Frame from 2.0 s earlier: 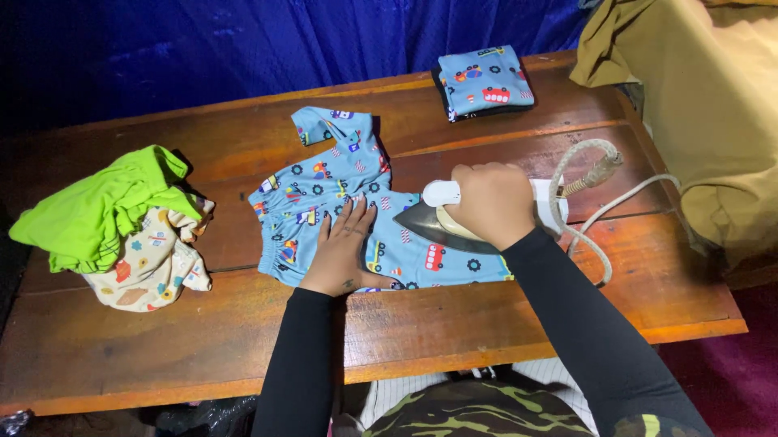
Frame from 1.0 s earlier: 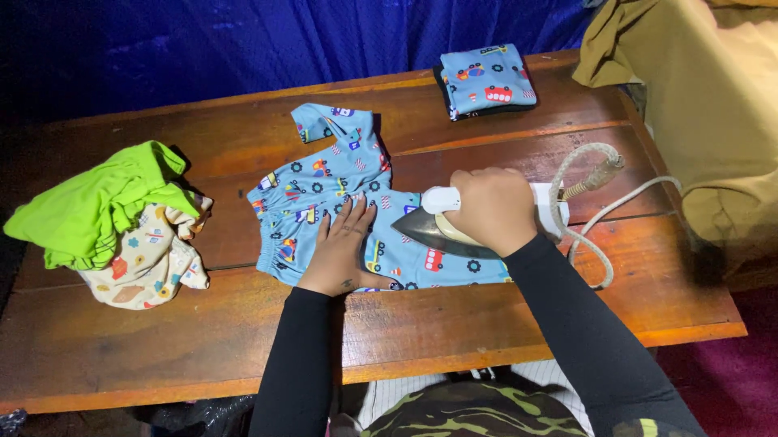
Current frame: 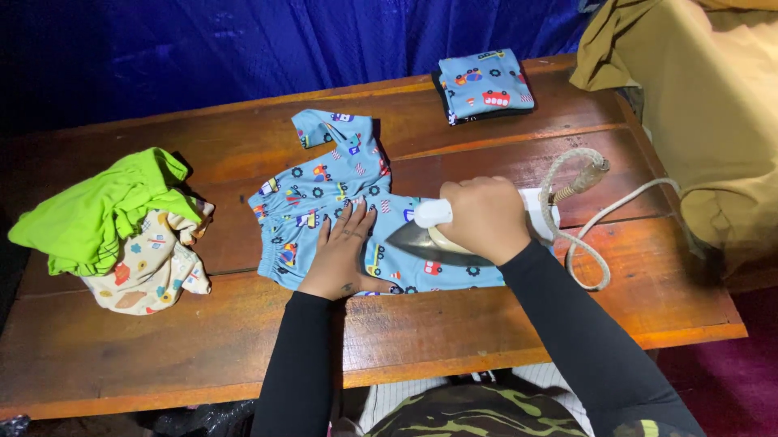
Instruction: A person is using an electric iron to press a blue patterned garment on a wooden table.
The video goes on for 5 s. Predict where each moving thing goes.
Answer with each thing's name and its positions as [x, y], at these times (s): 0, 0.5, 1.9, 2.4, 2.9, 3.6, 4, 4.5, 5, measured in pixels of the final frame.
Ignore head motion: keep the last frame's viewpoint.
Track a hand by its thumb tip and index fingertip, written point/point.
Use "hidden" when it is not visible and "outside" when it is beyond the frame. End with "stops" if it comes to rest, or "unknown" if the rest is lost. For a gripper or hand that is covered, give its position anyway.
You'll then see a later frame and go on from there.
white electric iron: [469, 227] [467, 230] [562, 260] [540, 271] [523, 263] [509, 256] [504, 261] [503, 262] [499, 256]
blue vehicle-print pants: [371, 215] [371, 216] [431, 251] [415, 241] stops
left hand: [398, 290]/[373, 211] [398, 290]/[374, 211] [433, 314]/[415, 234] [432, 314]/[412, 233] [430, 311]/[409, 230] [426, 306]/[406, 229] [423, 310]/[403, 230] stops
right hand: [443, 215]/[451, 206] [443, 222]/[446, 207] [537, 242]/[551, 229] [514, 262]/[522, 247] [495, 252]/[507, 239] [479, 243]/[490, 232] [475, 245]/[485, 237] [472, 249]/[481, 237] [466, 238]/[478, 227]

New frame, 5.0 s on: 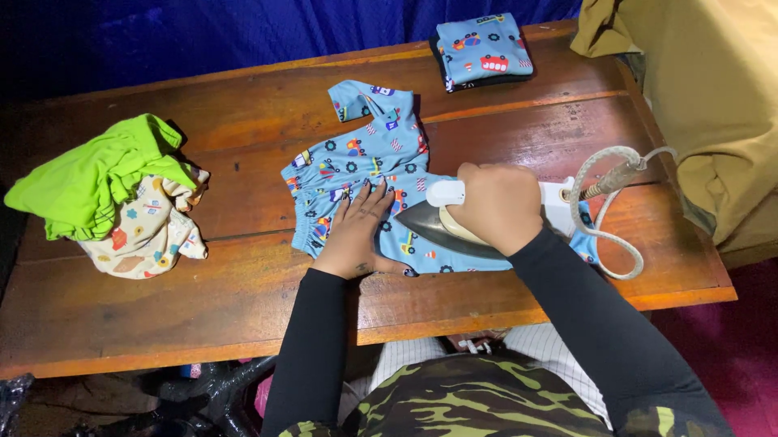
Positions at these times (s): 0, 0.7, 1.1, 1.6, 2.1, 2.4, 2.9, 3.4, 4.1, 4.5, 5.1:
white electric iron: [489, 217] [481, 212] [479, 205] [478, 205] [481, 203] [483, 212] [481, 210] [477, 211] [475, 218] stops
left hand: [412, 274]/[393, 194] [402, 268]/[377, 189] stops
right hand: [457, 200]/[469, 189] [447, 197]/[462, 186] [445, 188]/[460, 179] [449, 188]/[460, 177] [452, 183]/[463, 174] [452, 198]/[465, 188] [449, 199]/[459, 187] [448, 201]/[456, 188] [441, 203]/[454, 193] stops

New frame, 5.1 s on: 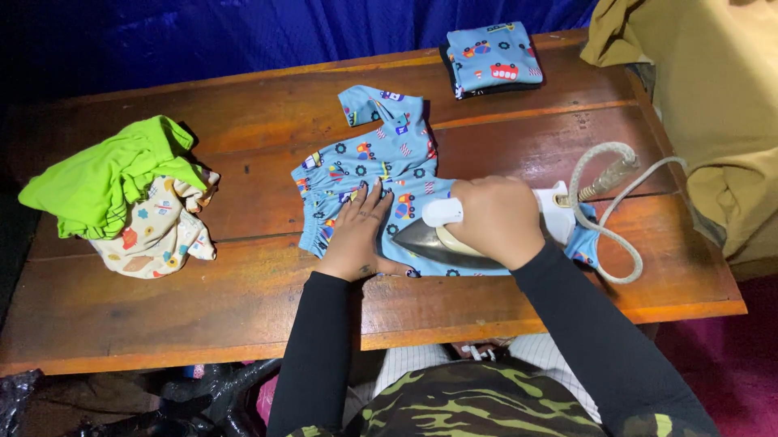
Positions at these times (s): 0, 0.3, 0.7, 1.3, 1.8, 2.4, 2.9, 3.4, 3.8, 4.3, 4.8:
white electric iron: [484, 227] [483, 220] [484, 223] [484, 223] [483, 224] [481, 226] [481, 227] [480, 231] [478, 229] [475, 222] [468, 217]
left hand: [413, 275]/[391, 195] [412, 275]/[392, 195] [414, 275]/[392, 195] [413, 276]/[392, 196] [414, 277]/[392, 195] [414, 274]/[393, 195] [413, 275]/[392, 196] [414, 276]/[393, 195] [416, 274]/[392, 195] [385, 269]/[362, 191] [383, 274]/[362, 197]
right hand: [451, 214]/[464, 203] [452, 204]/[463, 192] [451, 212]/[463, 198] [453, 210]/[464, 196] [450, 212]/[462, 199] [454, 217]/[460, 200] [452, 217]/[461, 202] [449, 218]/[460, 205] [445, 215]/[456, 202] [448, 207]/[453, 193] [438, 200]/[448, 192]

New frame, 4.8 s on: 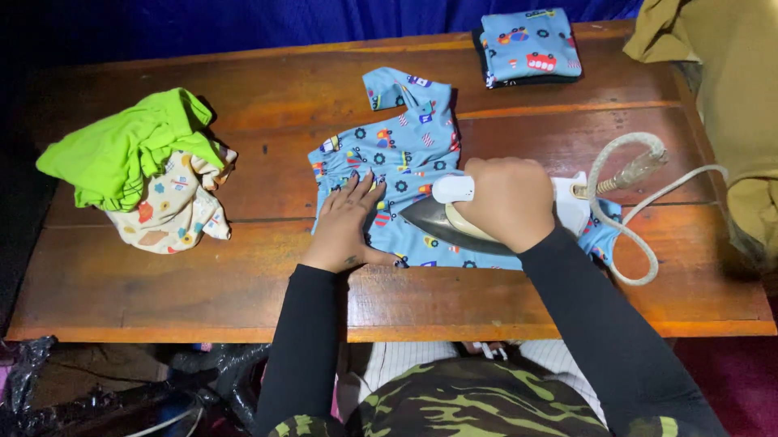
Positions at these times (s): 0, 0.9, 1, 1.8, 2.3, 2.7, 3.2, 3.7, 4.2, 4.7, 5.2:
white electric iron: [494, 214] [484, 218] [483, 211] [480, 213] [473, 212] [467, 210] [466, 207] [461, 209] stops
left hand: [400, 266]/[382, 184] [399, 267]/[388, 187] [399, 267]/[387, 187] [401, 256]/[384, 187] [401, 261]/[383, 185] [400, 263]/[383, 185] [398, 263]/[373, 175] stops
right hand: [463, 193]/[474, 186] [448, 203]/[459, 187] [447, 195]/[461, 180] [449, 201]/[454, 179] [441, 201]/[447, 186] [437, 199]/[444, 183] [435, 195]/[443, 180] [430, 197]/[438, 184] [431, 197]/[435, 177] [428, 200]/[433, 182] [424, 199]/[432, 185]

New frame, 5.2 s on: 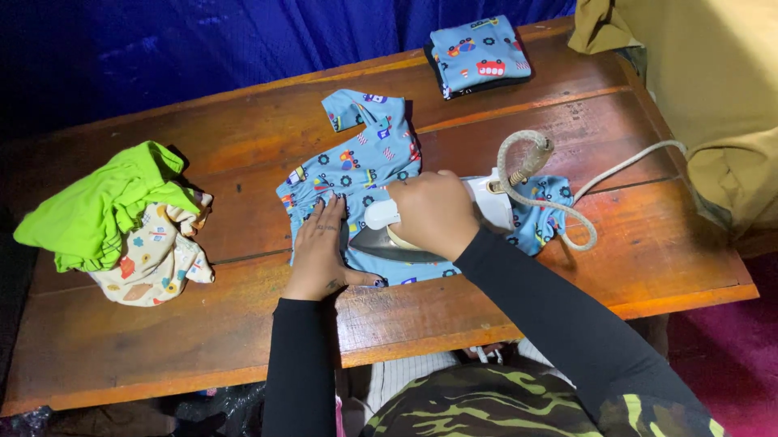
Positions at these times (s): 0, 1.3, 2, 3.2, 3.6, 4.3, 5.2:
white electric iron: [430, 223] [427, 219] [426, 216] [415, 224] [414, 221] [409, 220] [409, 214]
left hand: [380, 286]/[341, 201] [380, 285]/[342, 202] [366, 281]/[336, 210] [369, 282]/[336, 210] [363, 285]/[326, 211] stops
right hand: [395, 216]/[400, 201] [395, 212]/[395, 192] [395, 209]/[397, 191] [380, 221]/[382, 205] [380, 217]/[382, 203] [377, 211]/[380, 197] [377, 205]/[378, 187]

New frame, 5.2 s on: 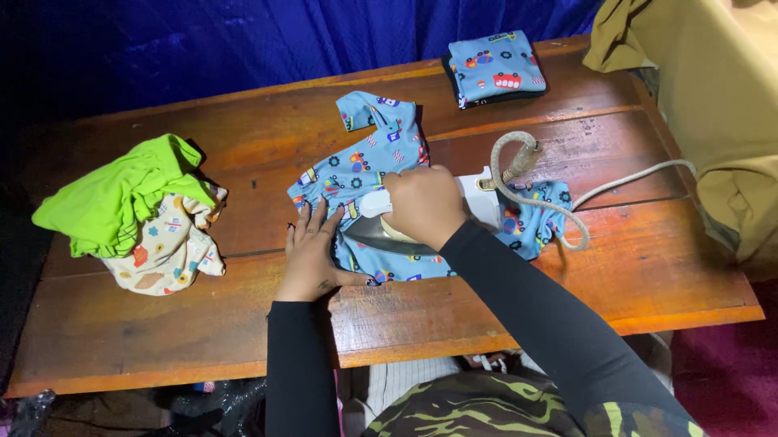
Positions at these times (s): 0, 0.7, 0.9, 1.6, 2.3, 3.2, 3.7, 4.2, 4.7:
left hand: [373, 285]/[342, 208] [375, 266]/[343, 210] [376, 283]/[342, 209] stops
right hand: [390, 206]/[393, 189] [396, 222]/[398, 206] [394, 213]/[399, 195] [399, 221]/[402, 204] [401, 214]/[403, 197] stops

